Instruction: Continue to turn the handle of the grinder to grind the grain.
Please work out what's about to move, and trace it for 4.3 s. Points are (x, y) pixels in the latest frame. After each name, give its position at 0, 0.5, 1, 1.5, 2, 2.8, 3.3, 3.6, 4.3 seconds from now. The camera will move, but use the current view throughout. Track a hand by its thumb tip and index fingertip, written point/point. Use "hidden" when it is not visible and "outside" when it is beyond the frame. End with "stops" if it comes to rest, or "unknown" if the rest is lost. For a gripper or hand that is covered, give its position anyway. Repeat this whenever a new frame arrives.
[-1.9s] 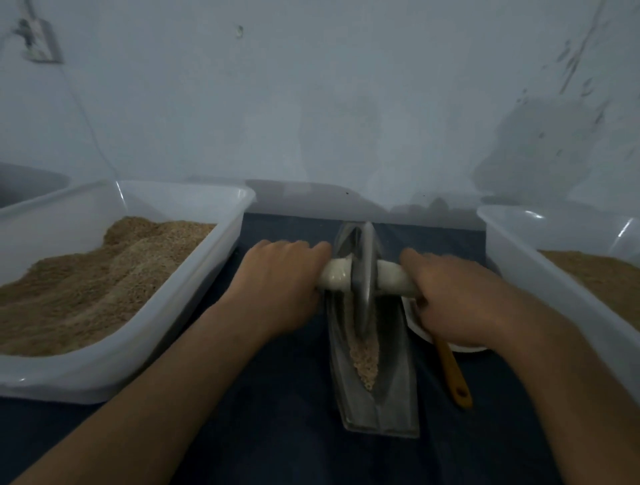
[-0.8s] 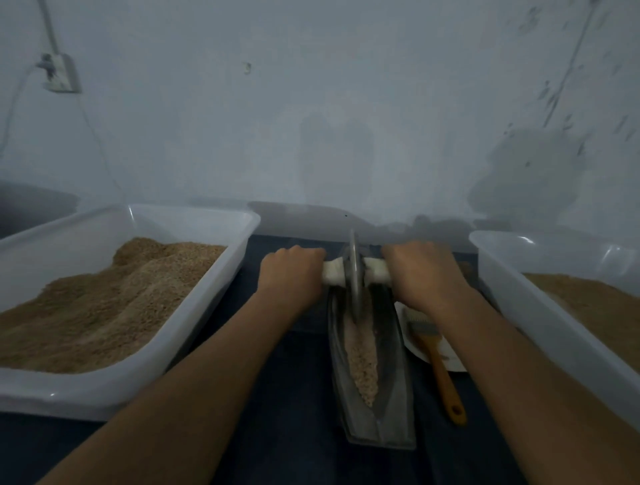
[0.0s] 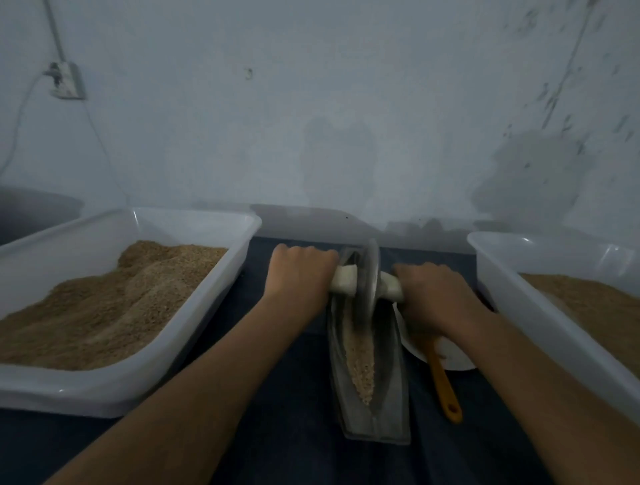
metal grinding wheel with white-wrapped handle: (368, 283) (365, 279) (363, 309) (372, 324) (363, 305) (367, 326) (364, 313) (361, 305) (364, 291)
left hand: (320, 277)/(323, 268) (314, 274)/(321, 266) (307, 309)/(311, 296) (297, 328)/(307, 311) (307, 313)/(309, 299) (300, 348)/(315, 328) (306, 325)/(317, 308) (310, 318)/(319, 302) (310, 296)/(318, 281)
right hand: (398, 298)/(396, 287) (403, 294)/(402, 283) (412, 318)/(409, 306) (418, 341)/(415, 323) (413, 314)/(410, 306) (421, 348)/(408, 342) (410, 327)/(404, 321) (408, 310)/(399, 305) (408, 297)/(398, 288)

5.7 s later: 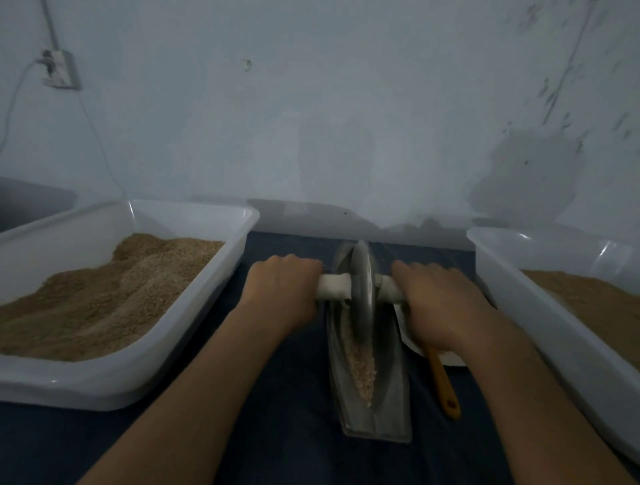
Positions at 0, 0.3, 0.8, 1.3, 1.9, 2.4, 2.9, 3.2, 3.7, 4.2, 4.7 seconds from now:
metal grinding wheel with white-wrapped handle: (363, 288) (360, 306) (365, 321) (364, 304) (363, 297) (360, 288) (359, 298) (363, 308) (363, 282) (361, 294) (362, 313)
left hand: (314, 295)/(313, 281) (308, 321)/(311, 302) (300, 349)/(307, 327) (305, 314)/(310, 296) (307, 306)/(313, 287) (311, 288)/(311, 277) (307, 301)/(312, 289) (303, 322)/(311, 308) (306, 283)/(313, 264) (307, 295)/(312, 273) (304, 329)/(307, 311)
right hand: (408, 302)/(395, 291) (407, 317)/(410, 314) (421, 350)/(414, 337) (413, 328)/(412, 319) (412, 316)/(408, 306) (404, 294)/(403, 287) (407, 304)/(405, 299) (413, 328)/(404, 319) (413, 288)/(405, 281) (411, 304)/(400, 296) (415, 324)/(404, 316)

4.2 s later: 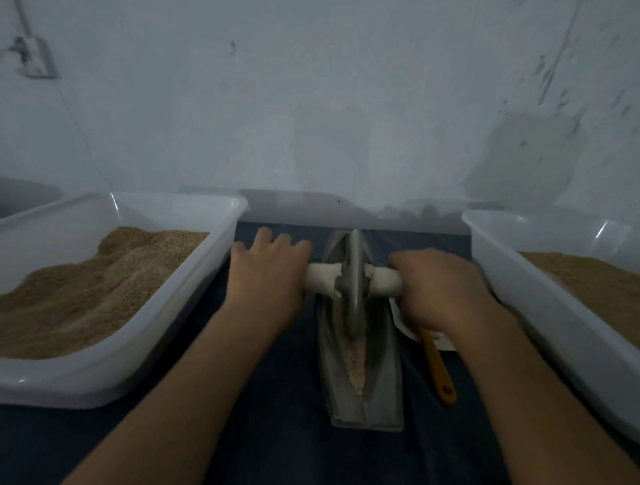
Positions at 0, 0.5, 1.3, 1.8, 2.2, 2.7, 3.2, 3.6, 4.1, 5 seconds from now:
metal grinding wheel with white-wrapped handle: (354, 281) (355, 300) (350, 273) (358, 296) (359, 298) (349, 276) (348, 274) (361, 306) (357, 303) (353, 281)
left hand: (298, 283)/(303, 261) (296, 318)/(298, 300) (300, 277)/(299, 267) (297, 308)/(305, 293) (294, 316)/(305, 302) (298, 282)/(302, 275) (297, 283)/(302, 276) (301, 321)/(299, 314) (295, 314)/(302, 300) (304, 285)/(303, 276)
right hand: (405, 290)/(393, 281) (409, 309)/(398, 302) (395, 270)/(392, 265) (404, 303)/(400, 297) (408, 311)/(403, 306) (401, 278)/(396, 273) (398, 271)/(392, 269) (411, 327)/(401, 321) (410, 321)/(401, 311) (391, 279)/(389, 277)

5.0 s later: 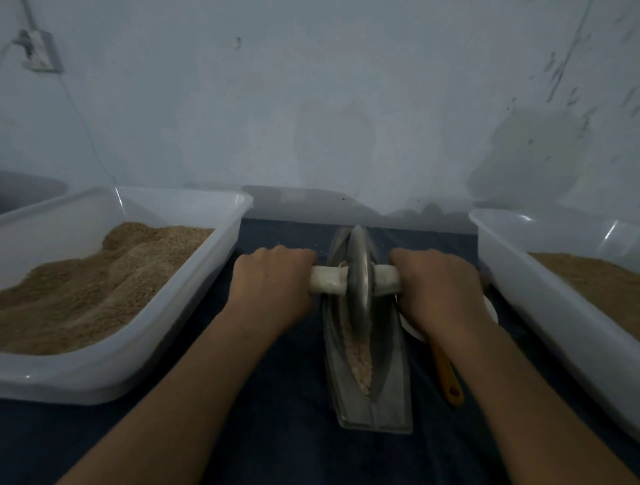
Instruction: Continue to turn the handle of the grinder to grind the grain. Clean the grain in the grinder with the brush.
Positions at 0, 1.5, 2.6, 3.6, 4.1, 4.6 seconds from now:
metal grinding wheel with white-wrapped handle: (359, 280) (337, 234) (330, 226) stops
orange-handled brush: (443, 366) (443, 317) (378, 249) (391, 268) (391, 276) (427, 286)
right hand: (397, 278)/(395, 276) (426, 316)/(437, 316) (385, 231)/(386, 245) (416, 224)/(419, 252) (411, 211)/(403, 256) (484, 165)/(453, 235)

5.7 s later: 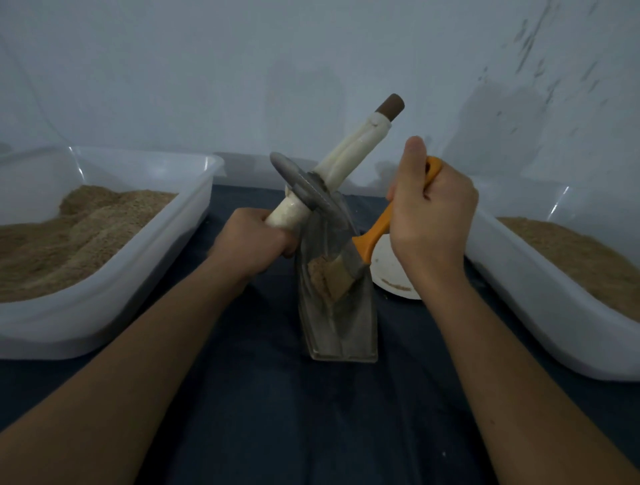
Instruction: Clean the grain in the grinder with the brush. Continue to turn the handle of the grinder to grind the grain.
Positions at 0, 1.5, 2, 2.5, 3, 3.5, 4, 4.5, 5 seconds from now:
metal grinding wheel with white-wrapped handle: (309, 191) (307, 195) (305, 199) (303, 200) (316, 216) (319, 220) (320, 219) (326, 226) (327, 232)
orange-handled brush: (375, 233) (378, 226) (367, 227) (400, 199) (451, 177) (403, 219) (398, 277) (400, 286) (400, 286)
left hand: (296, 248)/(294, 236) (288, 250)/(289, 236) (286, 249)/(288, 237) (275, 241)/(272, 235) (277, 242)/(276, 239) (279, 244)/(276, 243) (278, 245)/(276, 243) (272, 242)/(269, 241) (281, 238)/(281, 233)
right hand: (420, 136)/(403, 199) (421, 129)/(406, 199) (391, 158)/(390, 216) (471, 131)/(426, 186) (472, 125)/(462, 179) (379, 209)/(408, 234) (402, 294)/(372, 288) (402, 216)/(397, 217) (375, 245)/(378, 236)

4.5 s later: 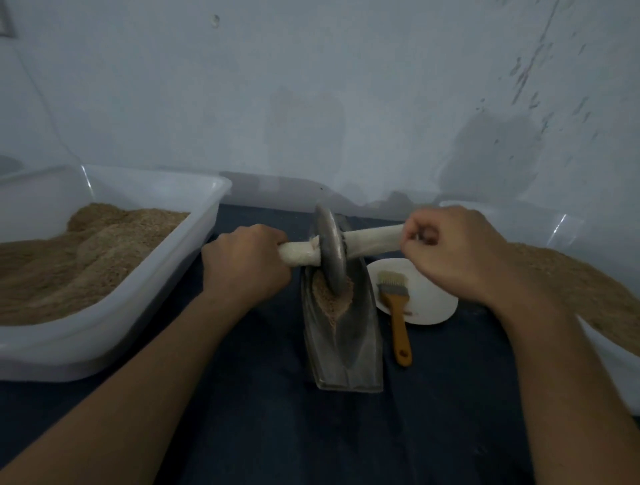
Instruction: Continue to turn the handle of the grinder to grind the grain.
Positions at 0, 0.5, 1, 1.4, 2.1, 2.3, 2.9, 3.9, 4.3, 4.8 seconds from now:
metal grinding wheel with white-wrapped handle: (330, 249) (331, 255) (334, 272) (338, 249) (340, 247) (339, 257) (336, 242) (342, 241) (334, 272) (341, 238)
left hand: (277, 264)/(274, 263) (286, 260)/(286, 255) (282, 282)/(283, 270) (296, 248)/(296, 239) (287, 245)/(295, 233) (285, 258)/(293, 238) (296, 219)/(287, 236) (311, 212)/(291, 233) (289, 255)/(273, 281) (307, 211)/(298, 223)
right hand: (406, 243)/(400, 243) (378, 269)/(381, 261) (385, 284)/(392, 279) (370, 262)/(378, 257) (369, 268)/(377, 259) (375, 269)/(376, 261) (364, 213)/(378, 246) (371, 226)/(380, 237) (378, 241)/(394, 272) (372, 231)/(379, 235)

